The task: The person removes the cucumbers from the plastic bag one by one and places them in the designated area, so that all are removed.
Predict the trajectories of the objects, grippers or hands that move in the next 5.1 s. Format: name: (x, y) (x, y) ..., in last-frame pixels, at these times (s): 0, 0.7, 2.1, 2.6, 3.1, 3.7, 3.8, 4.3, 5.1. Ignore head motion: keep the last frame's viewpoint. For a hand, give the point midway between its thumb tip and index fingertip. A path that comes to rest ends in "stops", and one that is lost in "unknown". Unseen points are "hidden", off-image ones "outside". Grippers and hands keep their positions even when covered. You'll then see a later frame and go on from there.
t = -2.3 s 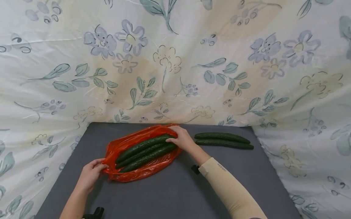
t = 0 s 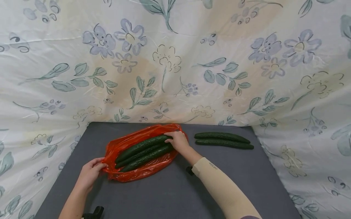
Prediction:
green cucumber: (145, 145) (155, 144) (173, 141) (182, 141) (191, 140) (200, 140) (201, 140) (209, 142) (218, 145)
right hand: (165, 138) (175, 138) (193, 138) (202, 140) (210, 140) (218, 141) (219, 141) (226, 143) (236, 148)

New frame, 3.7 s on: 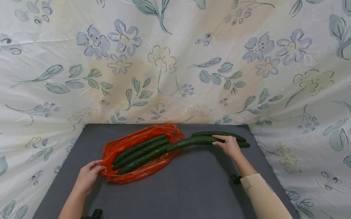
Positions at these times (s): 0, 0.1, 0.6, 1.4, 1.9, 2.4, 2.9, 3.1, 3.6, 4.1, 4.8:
green cucumber: (196, 140) (198, 140) (205, 141) (215, 145) (220, 146) stops
right hand: (215, 140) (216, 140) (223, 142) (232, 147) (237, 148) (238, 149) (239, 149) (240, 148) (233, 140) (221, 137) (208, 134)

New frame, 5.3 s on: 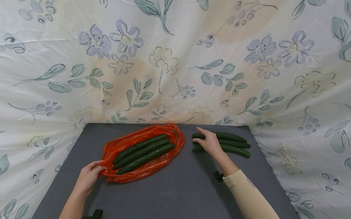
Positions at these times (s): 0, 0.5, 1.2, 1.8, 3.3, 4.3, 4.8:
green cucumber: (145, 159) (145, 159) (145, 159) (145, 158) (148, 154) (166, 146) (175, 146)
right hand: (196, 134) (183, 136) (167, 142) (164, 150) (166, 145) (186, 140) (197, 141)

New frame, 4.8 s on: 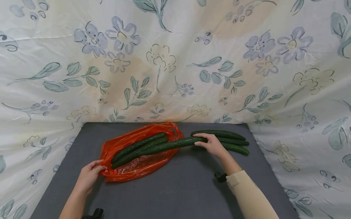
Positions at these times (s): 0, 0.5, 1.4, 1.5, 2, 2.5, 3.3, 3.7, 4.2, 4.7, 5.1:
green cucumber: (173, 145) (187, 144) (208, 148) (210, 148) (219, 153) (222, 153) stops
right hand: (195, 140) (209, 141) (228, 148) (230, 149) (239, 153) (242, 154) (242, 153) (234, 147) (217, 140) (205, 136) (195, 136)

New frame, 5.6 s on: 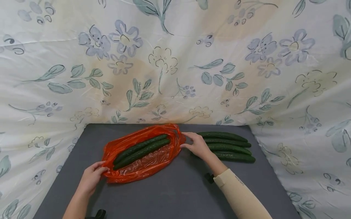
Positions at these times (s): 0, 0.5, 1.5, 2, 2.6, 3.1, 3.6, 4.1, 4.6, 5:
green cucumber: (141, 153) (141, 153) (141, 157) (142, 154) (150, 147) (163, 144) (183, 143) (199, 148) (214, 155) (221, 160)
right hand: (182, 140) (165, 142) (160, 147) (159, 146) (169, 142) (186, 141) (203, 143) (219, 148) (233, 156) (241, 161)

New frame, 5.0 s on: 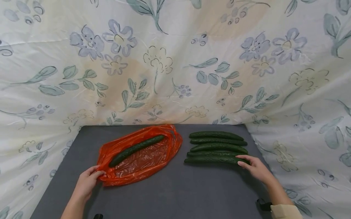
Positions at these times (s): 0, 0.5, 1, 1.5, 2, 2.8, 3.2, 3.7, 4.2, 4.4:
right hand: (238, 159) (241, 161) (243, 165) (246, 163) (239, 153) (221, 144) (208, 142) (188, 140) (176, 139) (169, 140)

